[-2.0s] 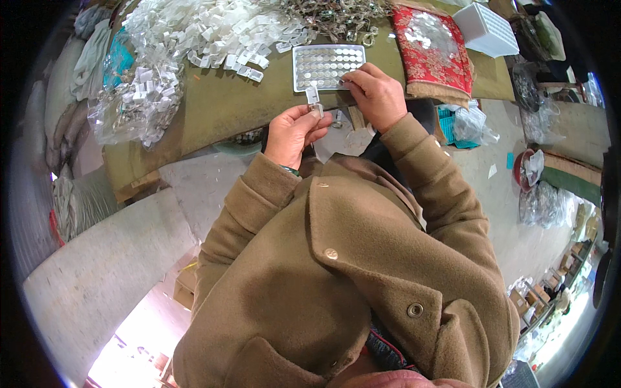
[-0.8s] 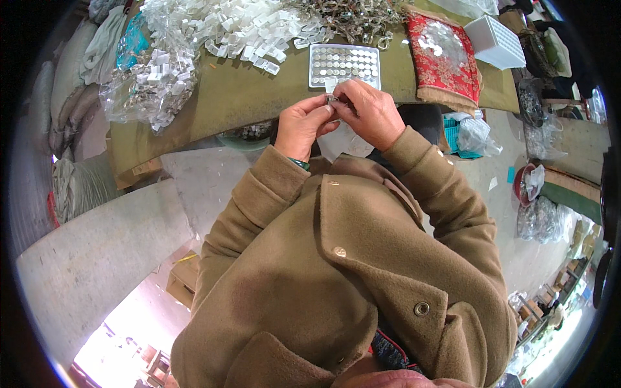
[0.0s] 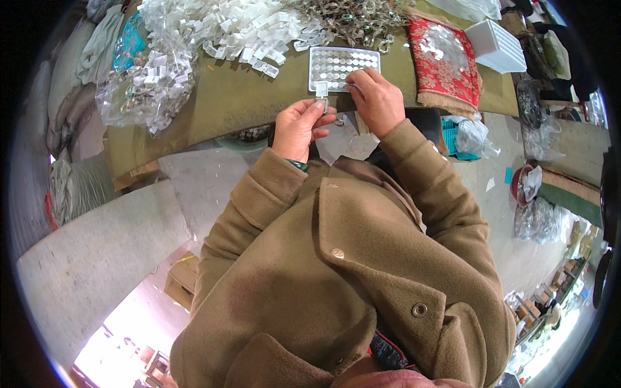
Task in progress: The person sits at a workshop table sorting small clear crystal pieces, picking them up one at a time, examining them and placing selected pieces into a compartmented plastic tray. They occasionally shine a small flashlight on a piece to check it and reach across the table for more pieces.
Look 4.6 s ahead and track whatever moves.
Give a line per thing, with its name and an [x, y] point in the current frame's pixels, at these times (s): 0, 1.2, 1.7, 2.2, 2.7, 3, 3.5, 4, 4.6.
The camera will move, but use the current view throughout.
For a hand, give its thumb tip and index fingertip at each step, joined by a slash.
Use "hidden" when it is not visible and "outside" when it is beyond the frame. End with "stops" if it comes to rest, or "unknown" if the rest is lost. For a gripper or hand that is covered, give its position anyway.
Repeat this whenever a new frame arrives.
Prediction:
small white hinged plastic case: [322, 95] [328, 97] [345, 101] [342, 104] [350, 120] [355, 136] [376, 126] [389, 124] [415, 85]
string of clear ring lights: [338, 120] [338, 124] [353, 127] [350, 132] [353, 141] [358, 154] [367, 151] [378, 148] [403, 116]
left hand: [319, 103]/[325, 103] [323, 111]/[324, 98] [331, 108]/[341, 105] [326, 109]/[336, 112] [339, 113]/[344, 124] [353, 136]/[360, 137] [374, 127]/[382, 129] [384, 115]/[396, 125] [406, 78]/[417, 85]
right hand: [352, 87]/[352, 81] [333, 106]/[336, 91] [346, 97]/[341, 105] [347, 102]/[329, 99] [355, 131]/[352, 112] [374, 142]/[374, 118] [442, 82]/[445, 80] [447, 78]/[446, 75] [439, 84]/[435, 79]

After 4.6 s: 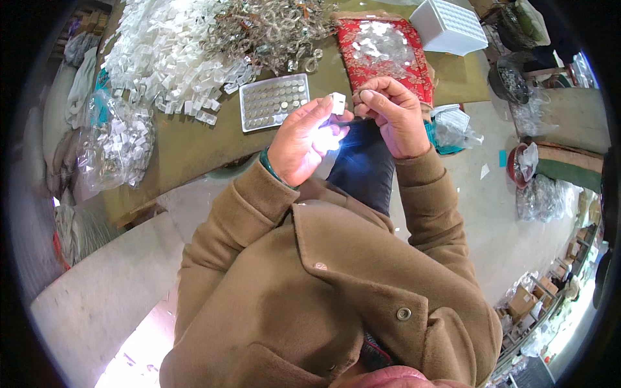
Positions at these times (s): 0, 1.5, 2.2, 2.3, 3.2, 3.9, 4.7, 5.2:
small white hinged plastic case: [337, 104] [286, 134] [275, 136] [278, 131] [262, 152] [259, 161] hidden hidden
string of clear ring lights: [328, 141] [289, 155] [283, 161] [281, 162] [269, 160] [272, 176] [263, 135] [244, 134]
left hand: [324, 100]/[340, 102] [274, 129]/[282, 133] [276, 121]/[281, 124] [276, 119]/[284, 120] [258, 123]/[267, 122] [262, 137]/[274, 145] [257, 135]/[259, 134] [243, 138]/[242, 133]
right hand: [368, 94]/[364, 88] [295, 135]/[291, 127] [325, 62]/[326, 59] [331, 61]/[332, 57] [287, 103]/[279, 100] [284, 128]/[269, 121] [277, 126]/[278, 118] [247, 133]/[248, 129]

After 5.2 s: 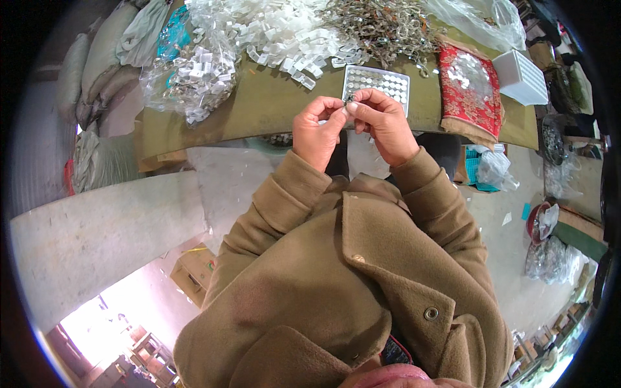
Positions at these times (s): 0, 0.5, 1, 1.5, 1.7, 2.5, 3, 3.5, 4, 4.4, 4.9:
string of clear ring lights: [349, 107] [343, 126] [333, 140] [356, 126] [349, 127] [348, 129] [344, 136] [343, 138] [340, 139] [330, 129] [317, 138]
small white hinged plastic case: hidden hidden hidden [318, 100] [333, 106] [334, 100] [331, 97] [335, 97] [326, 103] [317, 98] [317, 101]
left hand: [346, 110]/[345, 106] [316, 108]/[317, 99] [294, 76]/[290, 70] [306, 99]/[313, 96] [329, 109]/[332, 105] [332, 113]/[334, 99] [327, 110]/[328, 99] [330, 109]/[331, 95] [324, 111]/[329, 108] [315, 103]/[321, 95] [308, 101]/[315, 97]
right hand: [354, 106]/[355, 104] [355, 104]/[357, 100] [342, 120]/[347, 119] [347, 105]/[348, 99] [341, 101]/[344, 99] [348, 108]/[347, 110] [343, 112]/[346, 114] [338, 115]/[341, 113] [336, 123]/[336, 113] [346, 119]/[342, 104] [346, 124]/[347, 113]

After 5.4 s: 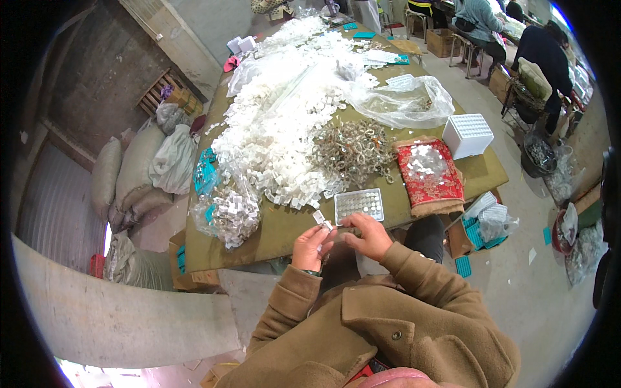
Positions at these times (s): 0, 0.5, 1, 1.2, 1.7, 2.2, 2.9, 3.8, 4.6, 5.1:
string of clear ring lights: [326, 248] [347, 256] [342, 264] [346, 258] [350, 256] [351, 255] [345, 254] [345, 257] [349, 250] [351, 258]
small white hinged plastic case: [322, 220] [345, 233] [331, 232] [334, 231] [336, 230] [335, 228] [337, 232] [334, 228] [339, 227] [345, 228]
left hand: [322, 229]/[328, 224] [345, 245]/[344, 236] [330, 241]/[335, 236] [333, 240]/[336, 235] [334, 239]/[340, 234] [334, 237]/[340, 232] [337, 241]/[341, 236] [334, 237]/[339, 233] [336, 237]/[340, 230] [336, 234]/[344, 233]
right hand: [346, 234]/[345, 224] [350, 239]/[355, 241] [369, 213]/[369, 212] [360, 215]/[360, 213] [358, 217]/[356, 214] [356, 218]/[357, 213] [344, 241]/[342, 239] [345, 229]/[342, 222] [342, 231]/[344, 223] [345, 224]/[341, 231]

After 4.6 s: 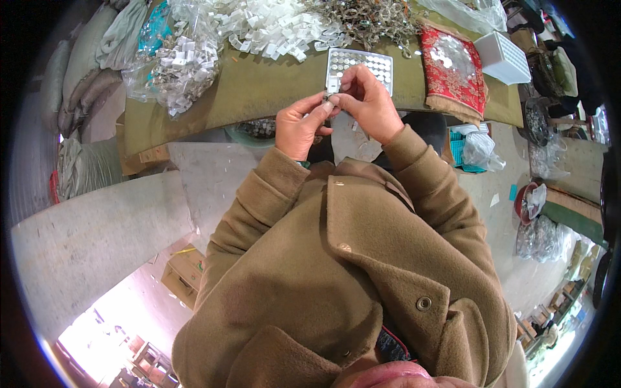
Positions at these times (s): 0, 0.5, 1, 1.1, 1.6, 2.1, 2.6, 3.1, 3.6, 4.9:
string of clear ring lights: [341, 124] [341, 136] [345, 137] [345, 139] [364, 143] [377, 146] [386, 147] [399, 134] [396, 131] [362, 130]
small white hinged plastic case: [332, 90] [340, 93] [337, 98] [334, 99] [361, 112] [393, 114] [407, 112] [420, 94] [422, 91] [377, 86]
left hand: [327, 103]/[331, 95] [326, 99]/[336, 100] [321, 96]/[328, 99] [318, 92]/[329, 98] [351, 106]/[358, 112] [391, 113]/[400, 120] [407, 111]/[413, 119] [413, 87]/[425, 99] [417, 84]/[423, 92] [369, 76]/[377, 84]
right hand: [336, 96]/[341, 87] [341, 88]/[332, 96] [343, 98]/[327, 90] [341, 106]/[326, 88] [362, 121]/[361, 103] [459, 95]/[461, 93] [441, 90]/[441, 87] [452, 88]/[444, 79] [436, 96]/[437, 93] [391, 96]/[389, 83]

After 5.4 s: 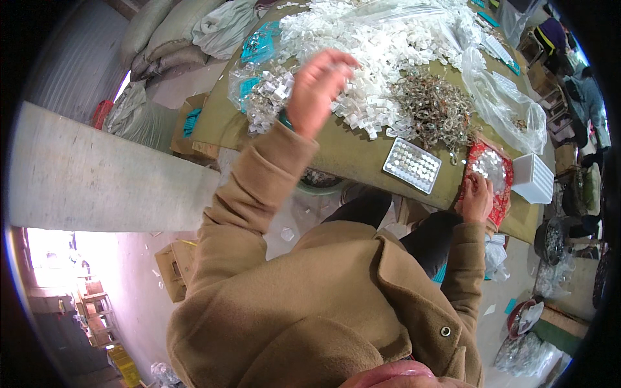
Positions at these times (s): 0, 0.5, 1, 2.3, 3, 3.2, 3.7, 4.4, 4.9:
string of clear ring lights: hidden hidden hidden [442, 168] [401, 190] [397, 185] [413, 183] [396, 198] [398, 187]
left hand: [345, 69]/[355, 66] [279, 64]/[288, 54] [419, 195]/[424, 201] [429, 161]/[435, 165] [409, 174]/[410, 180] [403, 173]/[404, 178] [410, 179]/[412, 177] [396, 195]/[392, 197] [398, 184]/[400, 181]
right hand: [471, 180]/[475, 174] [470, 175]/[478, 174] [473, 167]/[474, 165] [446, 179]/[447, 175] [424, 180]/[422, 168] [418, 181]/[415, 170] [418, 180]/[420, 180] [404, 187]/[408, 186] [408, 184]/[411, 182]

